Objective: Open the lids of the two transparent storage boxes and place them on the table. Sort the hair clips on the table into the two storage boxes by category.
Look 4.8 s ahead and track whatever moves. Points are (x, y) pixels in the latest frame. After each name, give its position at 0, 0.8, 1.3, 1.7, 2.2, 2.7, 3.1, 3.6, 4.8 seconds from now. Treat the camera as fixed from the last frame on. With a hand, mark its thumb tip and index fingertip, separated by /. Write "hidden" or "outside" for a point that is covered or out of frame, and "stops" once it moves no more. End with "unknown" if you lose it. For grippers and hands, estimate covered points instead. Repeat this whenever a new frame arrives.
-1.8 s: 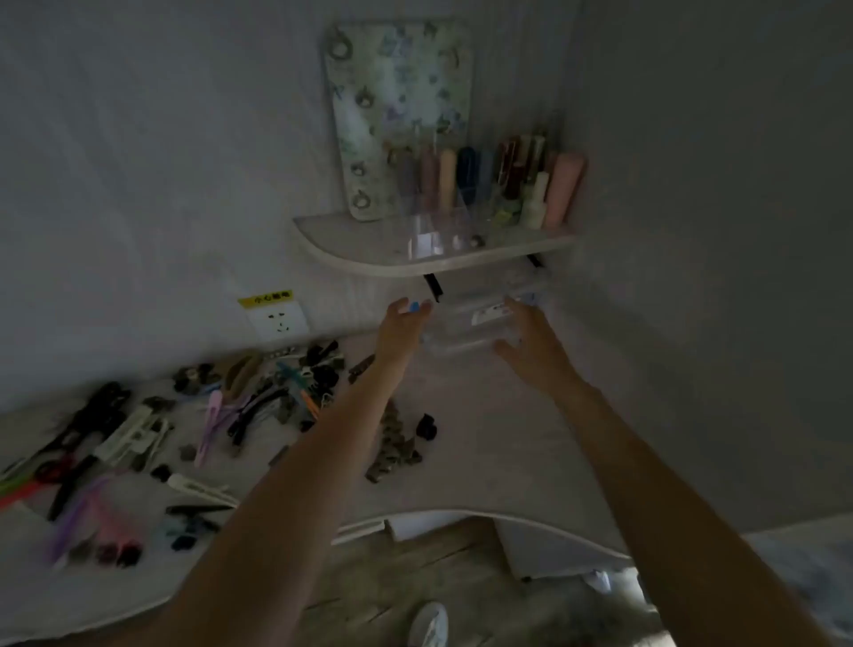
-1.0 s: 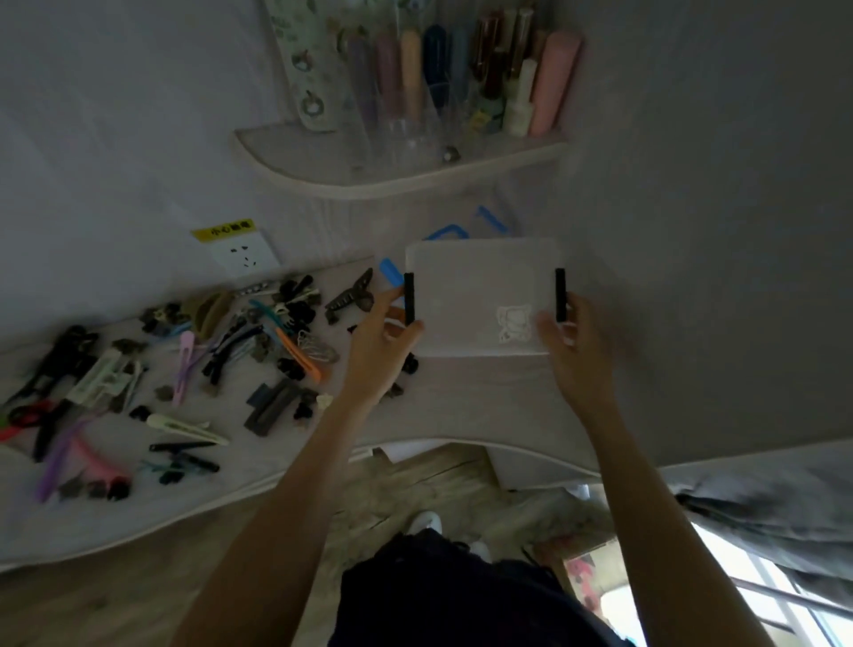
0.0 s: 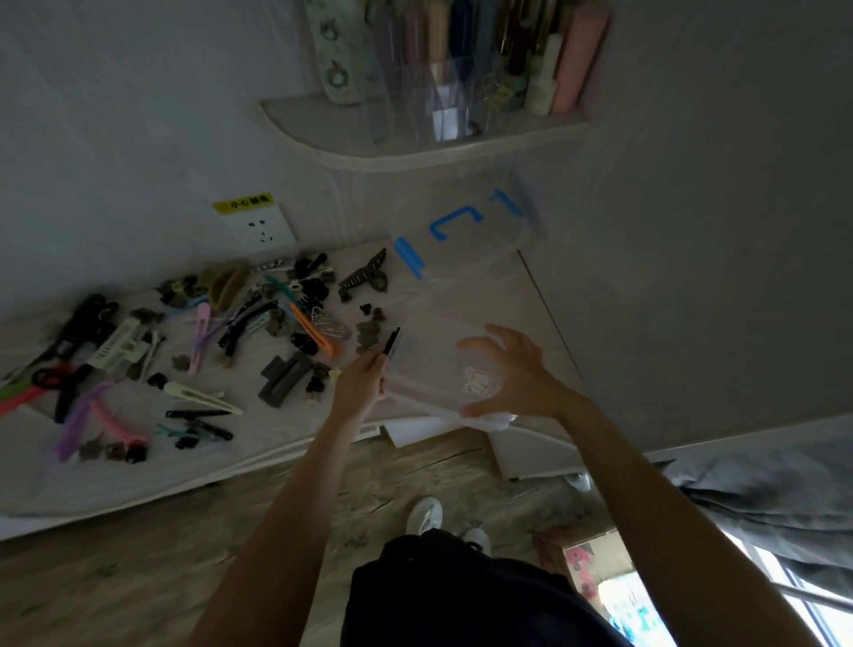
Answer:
clear box with black latches: (440, 370) (530, 367) stops
clear box with blue handle: (458, 240) (458, 240) (455, 229) (419, 270) (407, 270) (410, 261) (447, 260) (450, 253) (457, 258)
left hand: (383, 358)/(392, 366) (488, 357)/(486, 319) (426, 247)/(387, 246) (372, 288)/(367, 270) (352, 289)/(354, 282) (355, 284)/(357, 277) (393, 273)/(392, 264) (394, 261)/(387, 252) (225, 439)/(160, 428)
right hand: (458, 413)/(457, 344) (587, 389)/(594, 361) (469, 289)/(462, 250) (482, 255)/(497, 242) (418, 325)/(411, 300) (503, 245)/(501, 233) (556, 237)/(570, 183) (548, 271)/(563, 235) (301, 422)/(314, 341)

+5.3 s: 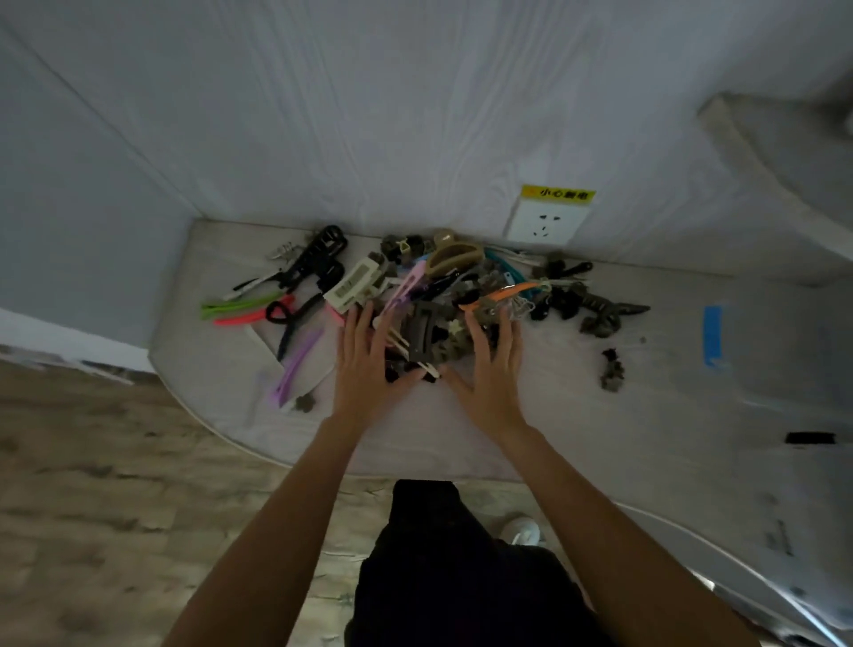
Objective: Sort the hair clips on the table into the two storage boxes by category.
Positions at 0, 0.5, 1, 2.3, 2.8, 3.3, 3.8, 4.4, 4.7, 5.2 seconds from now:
gray rectangular claw clip: (418, 331) (427, 335) (418, 328) (750, 355) (733, 351) stops
black patterned claw clip: (610, 313) (592, 307) (545, 314) (825, 362) (755, 359) (744, 356) stops
olive wavy claw clip: (453, 341) (463, 347) (463, 347) (463, 347) (463, 347) (462, 341) (468, 320) (801, 332) (794, 348) (787, 355)
small black claw clip: (488, 334) (513, 345) (513, 345) (513, 345) (513, 345) (518, 339) (527, 344) outside outside outside
left hand: (426, 367)/(388, 311) (440, 356)/(420, 302) (418, 335)/(415, 306) (784, 327)/(752, 316) (731, 328)/(745, 320) (487, 363)/(453, 308) (483, 334)/(465, 293) (827, 337)/(789, 303) (849, 356)/(803, 323) (733, 324)/(745, 313)
right hand: (441, 359)/(469, 311) (585, 309)/(611, 285) (548, 327)/(572, 301) outside (803, 343)/(782, 346) (535, 372)/(513, 337) (532, 352)/(525, 343) outside outside (829, 378)/(812, 368)

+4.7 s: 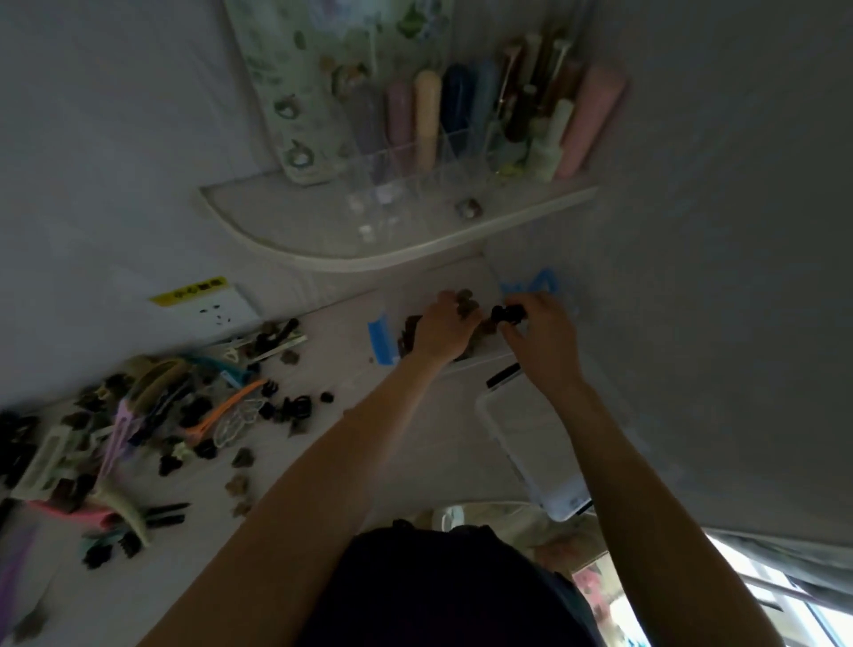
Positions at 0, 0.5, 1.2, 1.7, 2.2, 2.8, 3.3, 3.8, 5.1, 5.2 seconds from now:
small black claw clip: (508, 315) (497, 328) (482, 346) (482, 346) (482, 346) (482, 346) hidden hidden hidden hidden
tan claw clip: (157, 382) (157, 382) (158, 373) (172, 394) (129, 416) (154, 422) (340, 345) (432, 353) stops
silver butterfly claw clip: (237, 422) (237, 422) (237, 422) (255, 418) (240, 402) (240, 370) (435, 346) (517, 307) (411, 331) (411, 331)
long orange hair clip: (223, 411) (223, 411) (223, 411) (248, 403) (235, 393) (241, 403) (260, 404) (278, 404) stops
left hand: (480, 307)/(455, 294) (370, 333)/(380, 318) (146, 379)/(121, 359) (174, 403)/(153, 390) (126, 420)/(108, 419) (143, 411)/(132, 413) (334, 345)/(324, 332) (414, 353)/(438, 344) (48, 531)/outside (32, 528)/outside
right hand: (503, 323)/(506, 304) (465, 334)/(461, 329) (248, 435)/(223, 403) (265, 431)/(259, 390) (253, 399)/(243, 382) (248, 347)/(240, 349) (441, 336)/(426, 324) (518, 305)/(503, 294) (190, 472)/(169, 449) (141, 508)/(124, 476)

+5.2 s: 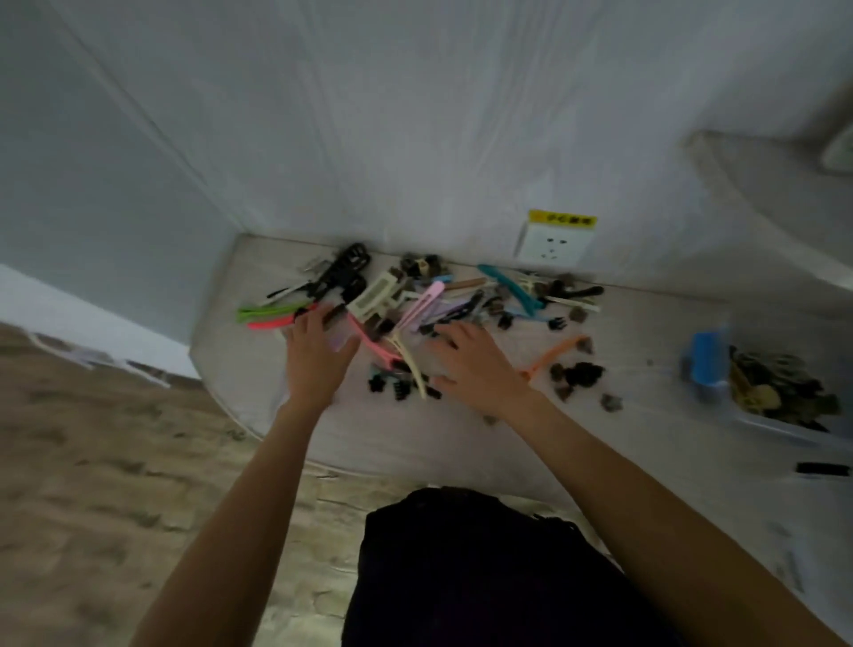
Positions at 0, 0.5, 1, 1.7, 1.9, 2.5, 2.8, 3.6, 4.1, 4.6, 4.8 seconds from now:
cream rectangular claw clip: (375, 296) (382, 284) (272, 309) (320, 304) (318, 285) (748, 350) (791, 339) (754, 350) stops
large black claw clip: (343, 269) (343, 269) (339, 263) (383, 256) (418, 247) outside outside outside hidden hidden hidden
long purple hair clip: (323, 369) (323, 369) (323, 369) (323, 369) (323, 369) (323, 369) (323, 369) (323, 369) (336, 351) (293, 314) (293, 314)
long cream hair clip: (409, 364) (424, 325) (438, 340) (457, 361) (457, 361) (457, 361) (457, 361) (457, 361) (449, 349) (441, 339) (420, 329)
black looped claw clip: (316, 319) (316, 319) (316, 319) (316, 319) (316, 319) (316, 319) (316, 319) (316, 319) (316, 319) (346, 303) (341, 308)
left hand: (355, 338)/(326, 312) (392, 292)/(374, 271) (281, 313)/(266, 306) (325, 307)/(315, 301) (321, 287)/(311, 279) (782, 345)/(752, 323) (812, 335)/(789, 312) (481, 323)/(481, 311) (338, 372)/(336, 345) (357, 316)/(341, 289) (353, 332)/(342, 308)
right hand: (432, 371)/(424, 338) (443, 356)/(435, 343) (340, 290)/(321, 252) (388, 271)/(397, 266) (437, 236)/(439, 244) outside outside (571, 359)/(561, 342) (427, 370)/(408, 347) (450, 350)/(453, 333) (429, 341)/(429, 326)

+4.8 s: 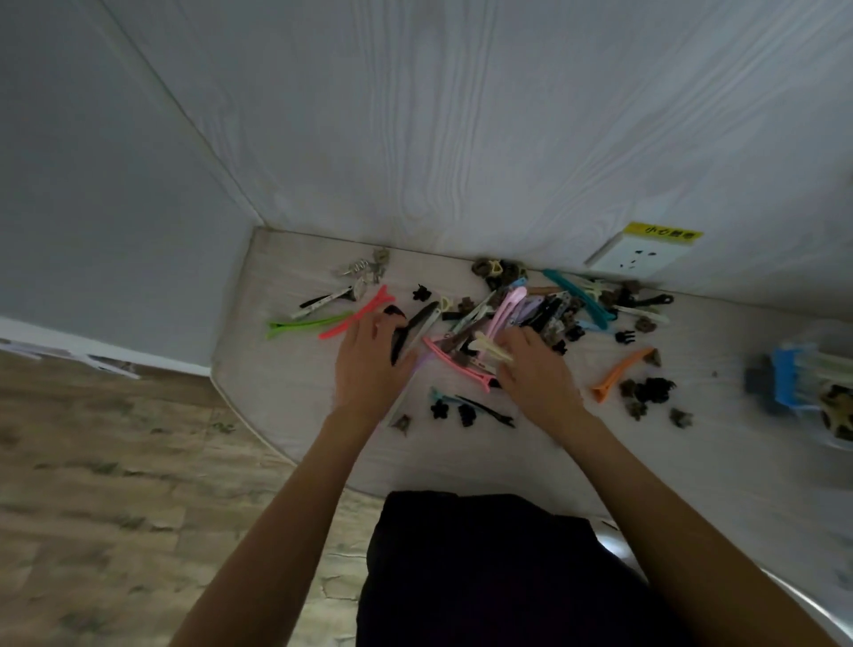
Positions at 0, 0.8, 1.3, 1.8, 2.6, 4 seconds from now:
long purple hair clip: (416, 363) (414, 384) (426, 382) (486, 379) (457, 362) outside
long pink hair clip: (461, 365) (487, 325) (481, 338) (523, 398) (513, 368) outside
long cream hair clip: (490, 348) (489, 313) (482, 326) (520, 378) (519, 354) hidden
long light pink hair clip: (505, 312) (486, 341) (477, 347) (509, 367) (511, 341) (805, 518)
left hand: (416, 352)/(401, 324) (411, 397)/(401, 383) (412, 387)/(404, 373) (454, 385)/(464, 364) (445, 374)/(443, 354) outside
right hand: (502, 361)/(499, 344) (498, 325)/(501, 301) (501, 341)/(499, 323) (533, 395)/(531, 369) (519, 373)/(525, 360) outside

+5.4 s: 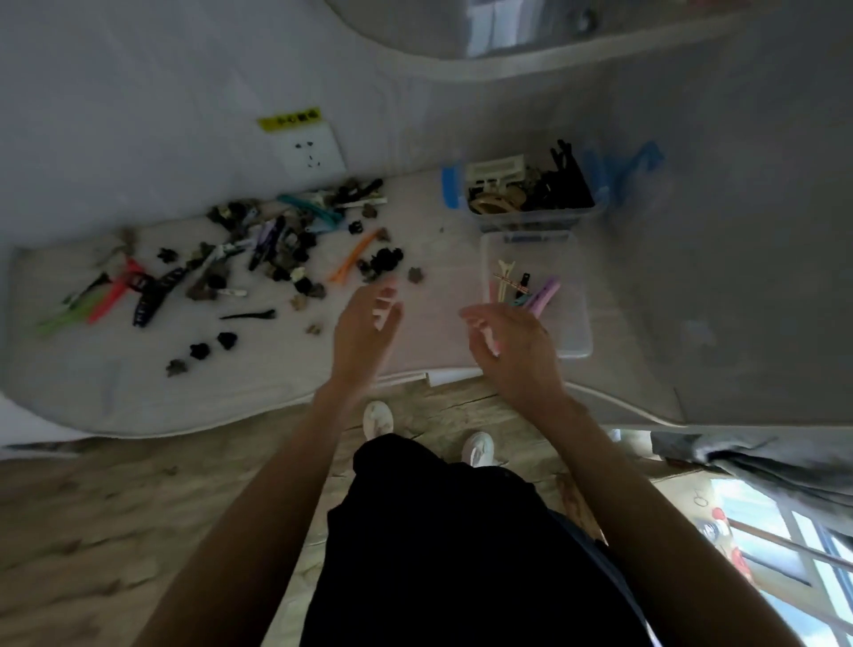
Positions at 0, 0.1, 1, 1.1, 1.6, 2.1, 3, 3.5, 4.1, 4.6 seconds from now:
long orange hair clip: (353, 256) (353, 256) (287, 189) (311, 188) (312, 214) (255, 217) (274, 220) (231, 182) (536, 239) (523, 322)
long teal hair clip: (311, 209) (311, 209) (311, 209) (320, 215) (327, 225) (276, 218) (295, 231) (263, 178) (561, 255) (551, 315)
long black hair clip: (365, 191) (365, 191) (356, 214) (361, 223) (358, 215) (358, 199) (364, 220) (397, 210) (515, 329) (515, 329)
left hand: (399, 302)/(395, 280) (341, 302)/(338, 283) (269, 199)/(272, 187) (284, 190)/(293, 180) (293, 219)/(298, 209) (251, 230)/(247, 231) (273, 233)/(266, 225) (256, 198)/(250, 205) (544, 269)/(524, 274) (535, 307)/(538, 301)
right hand: (475, 326)/(466, 313) (415, 309)/(403, 299) (365, 215)/(368, 201) (368, 223)/(372, 213) (355, 220)/(364, 214) (354, 205)/(366, 204) (358, 219)/(371, 224) (382, 204)/(390, 221) (563, 307)/(570, 288) (572, 340)/(568, 343)

